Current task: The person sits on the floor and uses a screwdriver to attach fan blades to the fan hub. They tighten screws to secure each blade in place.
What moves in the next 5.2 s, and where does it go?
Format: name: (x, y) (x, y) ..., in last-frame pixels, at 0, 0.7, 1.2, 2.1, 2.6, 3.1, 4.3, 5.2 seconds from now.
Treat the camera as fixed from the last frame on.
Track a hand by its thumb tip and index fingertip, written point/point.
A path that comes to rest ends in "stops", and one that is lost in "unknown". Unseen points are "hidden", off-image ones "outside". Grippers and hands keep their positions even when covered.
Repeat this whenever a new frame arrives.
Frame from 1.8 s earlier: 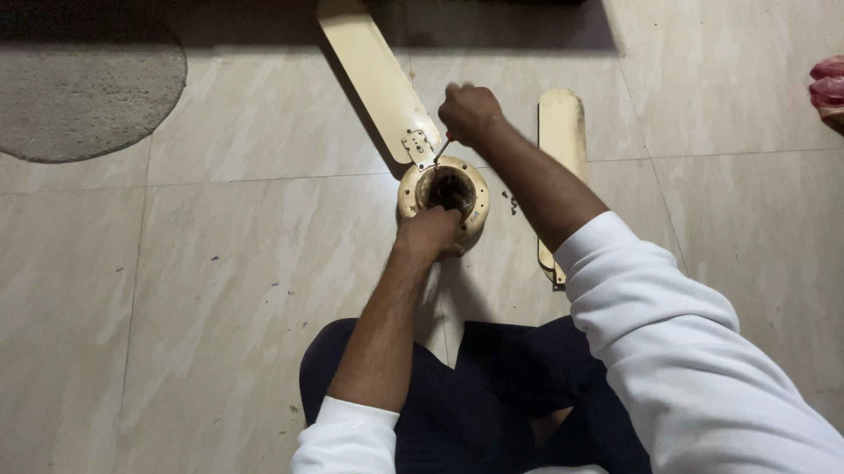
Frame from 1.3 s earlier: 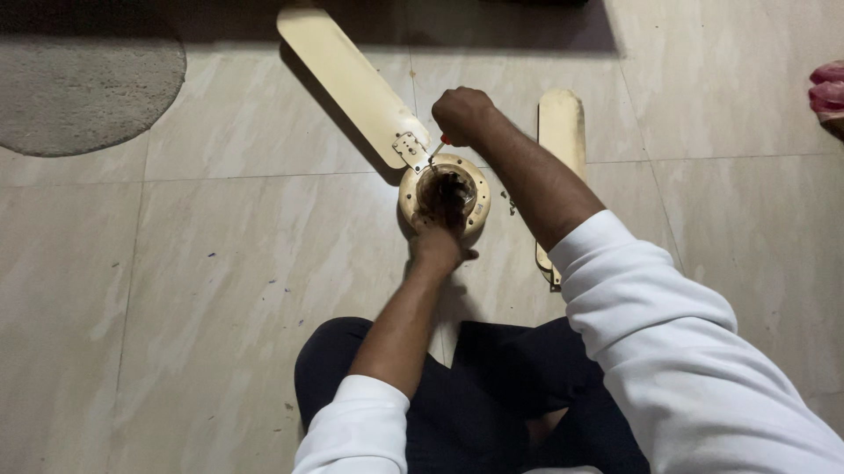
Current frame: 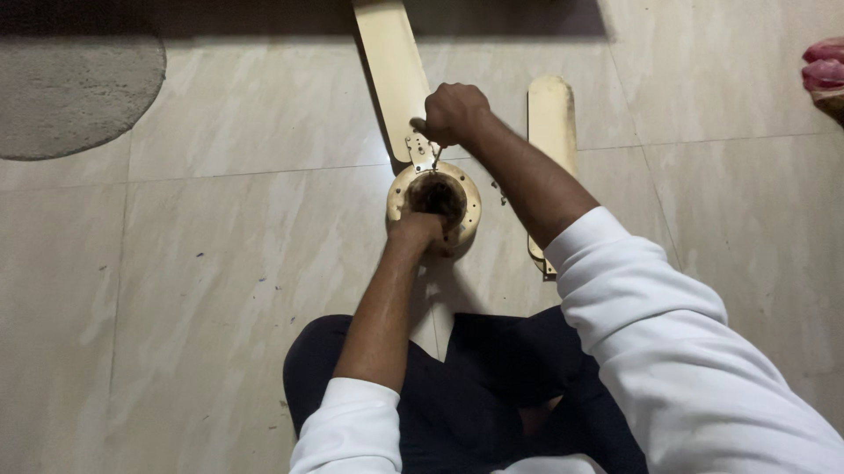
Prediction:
cream fan blade: (394, 72) (386, 77) (386, 78) (382, 81) stops
left hand: (437, 261)/(430, 238) (419, 221)/(414, 195) (418, 216)/(414, 193) stops
right hand: (426, 141)/(449, 139) (406, 112)/(427, 105) (438, 137)/(428, 126) (431, 143)/(419, 123) (446, 140)/(455, 137) (435, 139)/(428, 127) (445, 147)/(453, 144) (445, 137)/(453, 134)

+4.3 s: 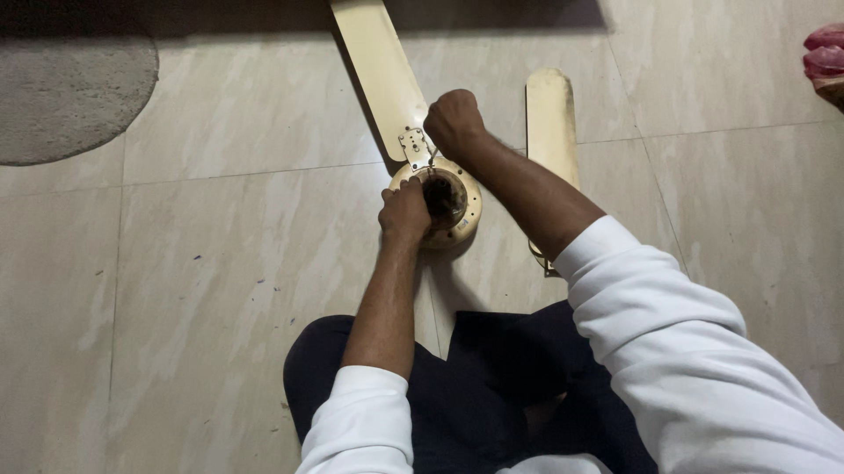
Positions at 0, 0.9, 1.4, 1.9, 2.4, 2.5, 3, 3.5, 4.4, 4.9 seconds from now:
red-handled screwdriver: (438, 145) (436, 147) (423, 142) (422, 144) (421, 146) (418, 148) (418, 141) (420, 147) stops
left hand: (417, 209)/(416, 188) (416, 209)/(414, 193) (424, 189)/(418, 160) (430, 153)/(426, 141) (422, 147)/(427, 137) (419, 149)/(425, 129) (416, 137)/(424, 128) (426, 146)/(424, 118) (412, 138)/(413, 136) (416, 138)/(422, 126)
right hand: (446, 140)/(454, 137) (446, 130)/(454, 127) (431, 154)/(438, 151) (406, 158)/(404, 146) (424, 131)/(437, 129) (421, 137)/(427, 128) (405, 132)/(416, 113) (421, 144)/(419, 136) (409, 128)/(423, 130) (411, 138)/(423, 118)

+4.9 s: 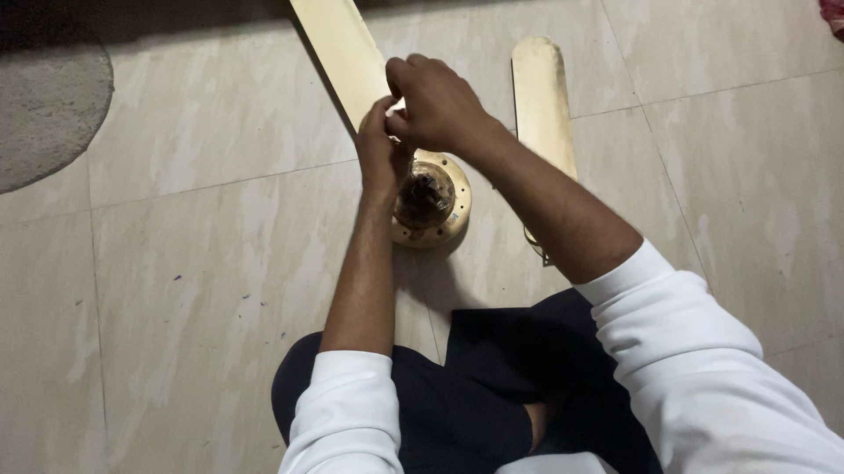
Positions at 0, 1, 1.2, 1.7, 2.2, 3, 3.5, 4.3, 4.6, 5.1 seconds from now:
red-handled screwdriver: (397, 132) (369, 107) (372, 107) (372, 110) (369, 114) (380, 114) (383, 115) (393, 116) (384, 118) (400, 104)
cream fan blade: (343, 58) (343, 58) (343, 58) (343, 58) (343, 58) (343, 58) (355, 60) (378, 64) (371, 65) (369, 61)
small dark screw: hidden (418, 149) (420, 148) (471, 140) (489, 169) (490, 178) stops
left hand: (400, 121)/(405, 108) (381, 103)/(365, 88) (385, 107)/(367, 89) (385, 110)/(369, 91) (384, 117)/(367, 96) (398, 120)/(379, 105) (405, 119)/(356, 62) (397, 104)/(388, 76) (399, 103)/(377, 107) (411, 91)/(395, 85)
right hand: (392, 124)/(402, 102) (420, 146)/(424, 138) (425, 156)/(425, 148) (472, 145)/(474, 140) (492, 171)/(494, 165) (449, 177)/(439, 160) (430, 201)/(417, 164) (422, 204)/(416, 170) stops

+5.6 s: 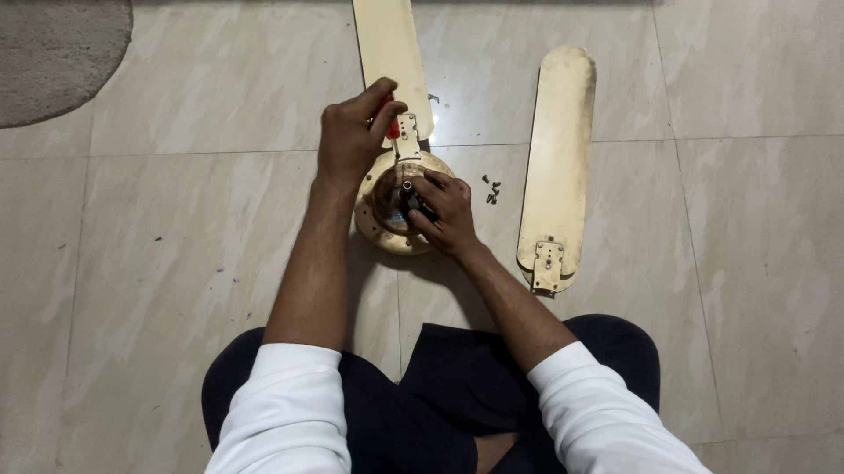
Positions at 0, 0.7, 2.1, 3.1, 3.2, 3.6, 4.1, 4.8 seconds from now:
red-handled screwdriver: (393, 128) (398, 126) (395, 118) (401, 134) (402, 136) (402, 149) (418, 167) (428, 181)
round cream fan hub: (405, 203) (408, 200) (409, 203) (415, 206) (413, 206) (426, 220) (430, 227) (425, 239)
cream fan blade: (389, 57) (394, 51) (397, 52) (402, 59) (398, 59) (408, 78) (413, 84) (415, 93)
left hand: (402, 102)/(397, 90) (412, 95)/(405, 73) (396, 103)/(397, 82) (424, 124)/(396, 129) (422, 124)/(397, 130) (417, 135)/(393, 143) (434, 155)/(407, 161) (434, 165)/(423, 159)
right hand: (409, 214)/(412, 179) (408, 213)/(410, 178) (409, 213)/(412, 178) (402, 234)/(417, 180) (405, 234)/(418, 182) (406, 245)/(427, 196) (414, 252)/(432, 203) (432, 255)/(434, 205)

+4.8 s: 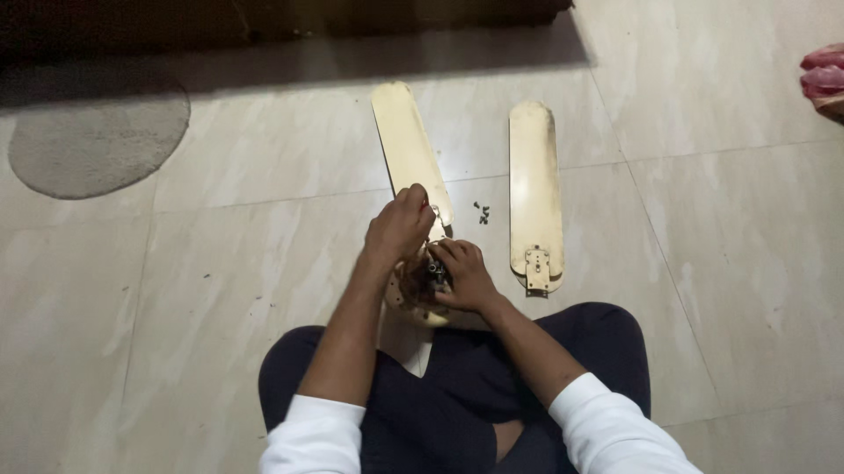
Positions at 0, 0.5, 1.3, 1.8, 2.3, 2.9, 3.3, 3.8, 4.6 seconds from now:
left hand: (429, 206)/(420, 203) (443, 211)/(434, 204) (424, 198)/(424, 191) (439, 207)/(419, 205) (436, 205)/(416, 210) (430, 214)/(442, 183) (444, 210)/(422, 207) (440, 202)/(436, 181) (446, 207)/(415, 213)
right hand: (435, 294)/(433, 246) (427, 298)/(431, 247) (426, 295)/(430, 246) (425, 295)/(433, 239) (433, 253)/(439, 228) (437, 256)/(437, 231) (434, 255)/(434, 230) (435, 256)/(427, 236) (426, 247)/(428, 242)

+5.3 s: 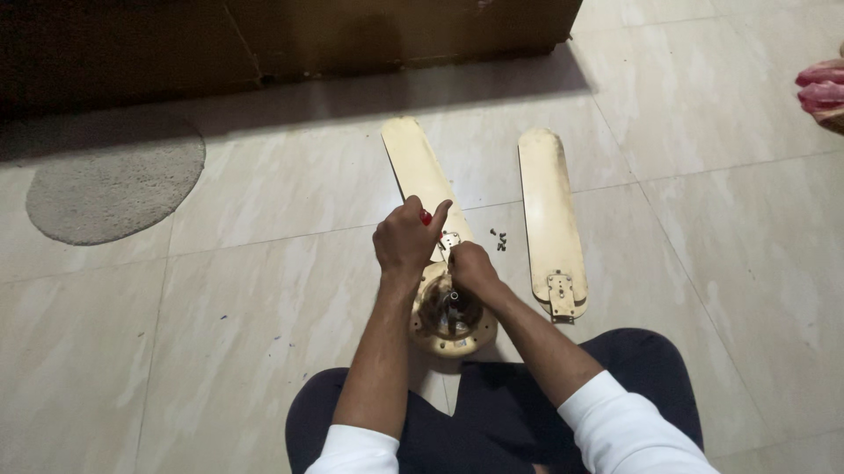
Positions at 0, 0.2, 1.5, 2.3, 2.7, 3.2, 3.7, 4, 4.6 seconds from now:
red-handled screwdriver: (430, 224) (430, 224) (431, 231) (432, 233) (433, 233) (433, 233) (438, 235) (461, 238) (437, 292)
small dark screw: hidden hidden (450, 264) (449, 265) (449, 265) (451, 265) (489, 257) (503, 268) (497, 275)
left hand: (449, 206)/(420, 225) (450, 208)/(423, 225) (436, 205)/(418, 223) (437, 208)/(419, 225) (435, 208)/(419, 225) (437, 208)/(419, 225) (447, 218)/(428, 224) (456, 223)/(437, 202) (424, 253)/(426, 248)
right hand: (451, 265)/(454, 265) (447, 266)/(449, 263) (451, 267)/(455, 265) (451, 268)/(458, 265) (449, 269)/(453, 265) (452, 273)/(453, 267) (487, 260)/(489, 256) (504, 269)/(505, 265) (498, 278)/(501, 273)

